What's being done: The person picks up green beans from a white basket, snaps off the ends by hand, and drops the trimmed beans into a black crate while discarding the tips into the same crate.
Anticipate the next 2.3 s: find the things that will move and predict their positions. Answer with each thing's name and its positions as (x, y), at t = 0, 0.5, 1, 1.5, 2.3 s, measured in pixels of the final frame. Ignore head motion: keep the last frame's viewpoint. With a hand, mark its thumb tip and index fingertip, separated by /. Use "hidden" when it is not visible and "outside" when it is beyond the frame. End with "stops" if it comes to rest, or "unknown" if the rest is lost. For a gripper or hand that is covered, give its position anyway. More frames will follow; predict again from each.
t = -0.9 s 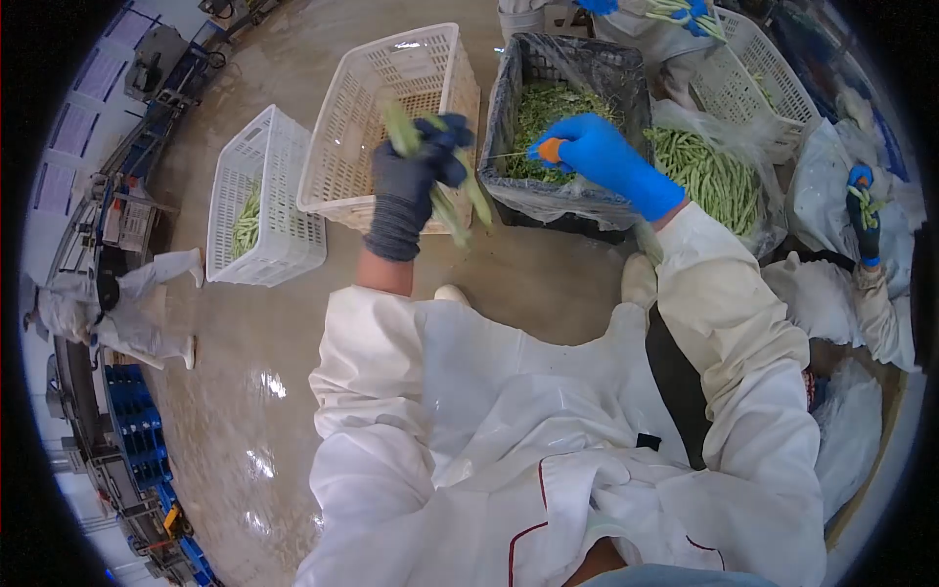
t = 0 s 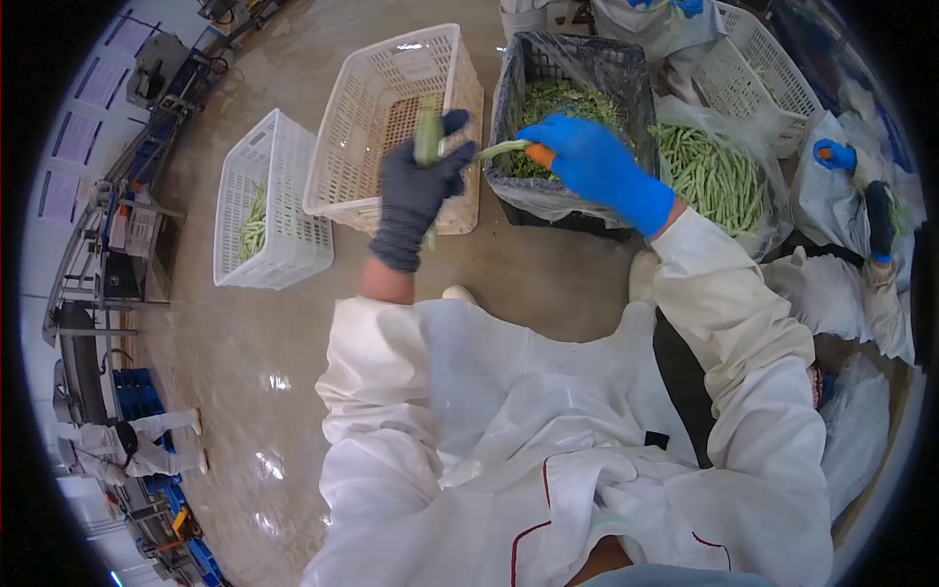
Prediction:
bunch of green beans: (430, 154) (477, 156) (342, 149) (463, 185) (491, 166)
small orange trimming tool: (540, 154) (534, 168) (581, 136) (543, 132) (550, 151)
left hand: (464, 147)/(456, 128) (505, 172)/(497, 153) (357, 113)/(351, 100) (499, 171)/(510, 157) (513, 162)/(519, 157)
right hand: (533, 153)/(521, 137) (533, 165)/(521, 150) (582, 135)/(576, 127) (545, 133)/(522, 102) (547, 142)/(536, 124)

